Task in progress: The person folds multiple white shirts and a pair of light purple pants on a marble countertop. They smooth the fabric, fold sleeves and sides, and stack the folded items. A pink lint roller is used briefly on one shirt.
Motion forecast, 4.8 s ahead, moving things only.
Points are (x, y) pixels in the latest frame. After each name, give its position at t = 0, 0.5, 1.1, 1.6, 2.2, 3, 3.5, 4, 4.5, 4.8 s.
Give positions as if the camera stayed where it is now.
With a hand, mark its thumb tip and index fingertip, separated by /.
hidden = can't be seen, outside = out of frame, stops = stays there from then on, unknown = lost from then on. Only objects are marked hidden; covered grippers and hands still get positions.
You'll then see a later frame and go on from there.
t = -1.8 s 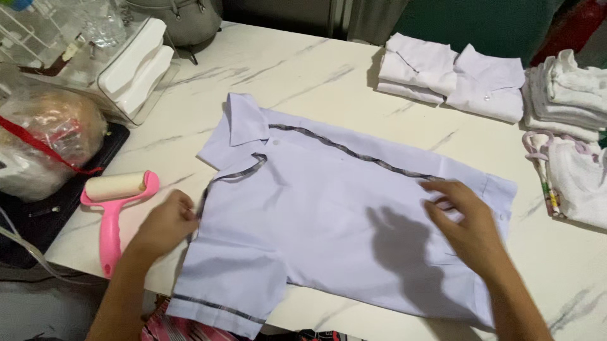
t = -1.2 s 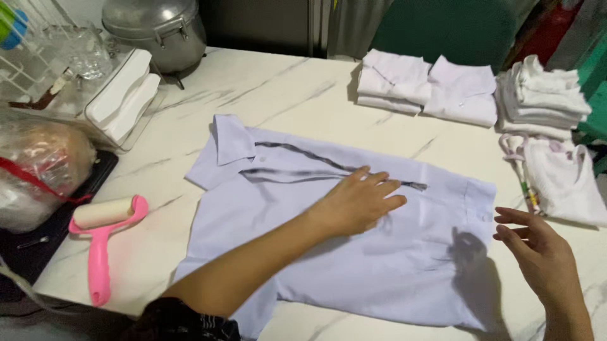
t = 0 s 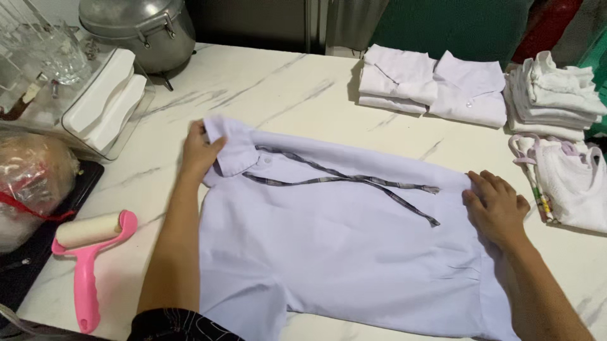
light purple shirt with dark ribbon ties: (341, 232) (352, 239) (363, 138) (356, 184) (355, 205) (350, 216) (352, 220) (349, 220) (355, 228) (355, 235)
left hand: (223, 136)/(209, 123) (250, 138)/(259, 121) (198, 74)/(196, 55) (187, 236)/(208, 222) (218, 232)/(210, 235) (197, 251)/(190, 255) (203, 263)/(189, 256) (288, 261)/(277, 216) (293, 254)/(292, 239) (266, 248)/(296, 251)
right hand: (470, 194)/(474, 175) (472, 195)/(476, 186) (508, 174)/(526, 166) (513, 260)/(504, 243) (500, 253)/(509, 229) (533, 269)/(546, 274) (529, 270)/(547, 274) (459, 265)/(475, 243) (393, 221)/(400, 208) (312, 217)/(312, 205)

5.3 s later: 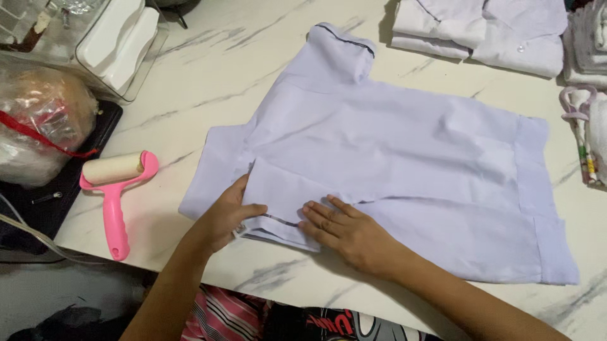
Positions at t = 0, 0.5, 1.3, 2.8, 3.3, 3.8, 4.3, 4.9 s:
light purple shirt with dark ribbon ties: (379, 175) (374, 181) (388, 189) (381, 201) (380, 209) (393, 200) (382, 200) (381, 201)
left hand: (266, 207)/(267, 178) (261, 108)/(245, 84) (254, 133)/(239, 122) (237, 131)/(245, 114) (228, 121)/(231, 107) (253, 180)/(269, 165) (228, 215)/(217, 204) (216, 228)/(218, 215)
right hand: (335, 238)/(304, 219) (453, 144)/(433, 125) (541, 203)/(549, 197) (530, 182)/(534, 178) (581, 187)/(589, 186) (563, 235)/(562, 231) (508, 238)/(515, 220) (419, 267)/(414, 245)

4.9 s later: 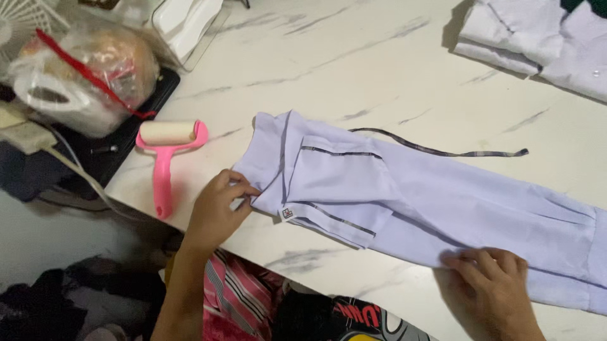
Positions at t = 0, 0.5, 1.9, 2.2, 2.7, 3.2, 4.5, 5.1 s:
light purple shirt with dark ribbon ties: (417, 210) (418, 214) (421, 216) (408, 210) (406, 213) (403, 214) (431, 208) (418, 211)
left hand: (252, 208)/(255, 195) (257, 200)/(260, 192) (277, 160)/(271, 147) (243, 228)/(245, 202) (224, 214)/(234, 209) (286, 195)/(273, 163) (327, 192)/(337, 181) (402, 228)/(398, 173)
right hand: (446, 284)/(444, 261) (421, 253)/(420, 219) (341, 204)/(339, 178) (306, 241)/(294, 199) (312, 245)/(294, 218) (310, 249)/(291, 220) outside (584, 270)/outside

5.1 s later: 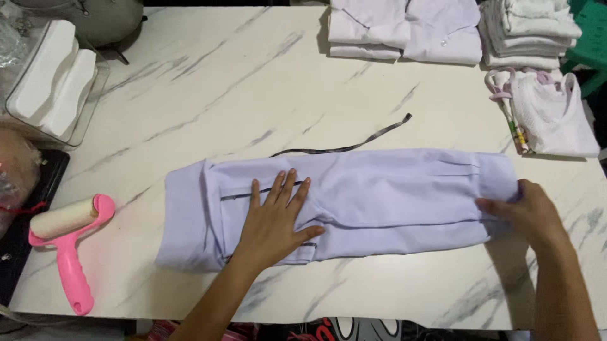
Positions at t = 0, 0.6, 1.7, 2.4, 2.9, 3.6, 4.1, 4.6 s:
light purple shirt with dark ribbon ties: (341, 204) (407, 209) (396, 230) (294, 203) (318, 216) (324, 218) (326, 212) (325, 155)
left hand: (325, 228)/(306, 178) (249, 170)/(252, 146) (201, 166)/(237, 155) (207, 183)/(197, 135) (317, 213)/(296, 174) (268, 189)/(285, 162) (270, 255)/(296, 236) (277, 163)/(270, 169)
right hand: (481, 202)/(515, 191) (500, 146)/(525, 135) (491, 187)/(508, 155) (361, 151)/(356, 120) (356, 229)/(356, 214) (364, 157)/(349, 145) (378, 236)/(367, 218) (370, 140)/(375, 147)

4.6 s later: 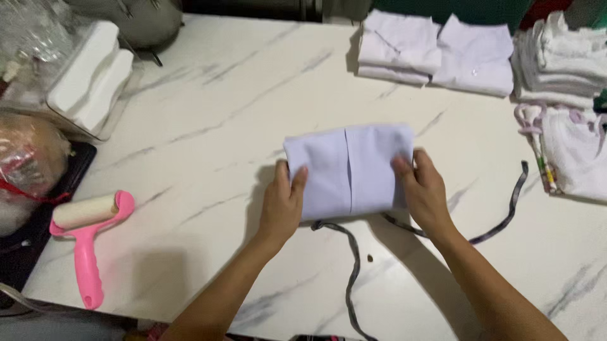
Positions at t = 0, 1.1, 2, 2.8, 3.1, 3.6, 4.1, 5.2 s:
light purple shirt with dark ribbon ties: (349, 172) (336, 172) (372, 205) (376, 240) (378, 244) (379, 235) (390, 249) (384, 249)
left hand: (302, 176)/(294, 181) (364, 205)/(373, 170) (341, 248)/(356, 243) (390, 292)/(395, 287) (428, 311)/(427, 298) (396, 327)/(380, 309) (366, 229)/(356, 219) (428, 281)/(399, 301)
right hand: (397, 162)/(400, 170) (426, 164)/(426, 148) (407, 195)/(408, 147) (427, 259)/(433, 250) outside outside outside (396, 285)/(384, 241)

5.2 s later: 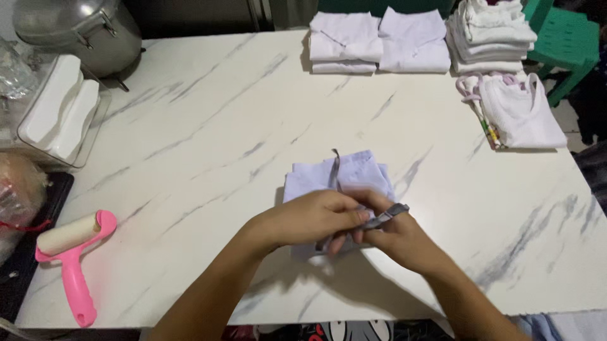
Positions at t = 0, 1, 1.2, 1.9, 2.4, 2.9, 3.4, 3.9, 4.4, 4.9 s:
left hand: (375, 217)/(357, 243) (297, 231)/(290, 227) (297, 229)/(288, 227) (345, 209)/(350, 201) (344, 201)/(327, 192) (326, 208)/(322, 190) (320, 229)/(337, 190) (326, 221)/(340, 196) (290, 235)/(283, 218) (357, 246)/(329, 185)
right hand: (358, 236)/(344, 200) (379, 232)/(377, 221) (380, 229)/(381, 221) (363, 186)/(355, 187) (353, 187)/(341, 184) (350, 219)/(340, 212) (352, 221)/(345, 216) (348, 226)/(348, 219) (383, 228)/(384, 221) (344, 229)/(344, 187)

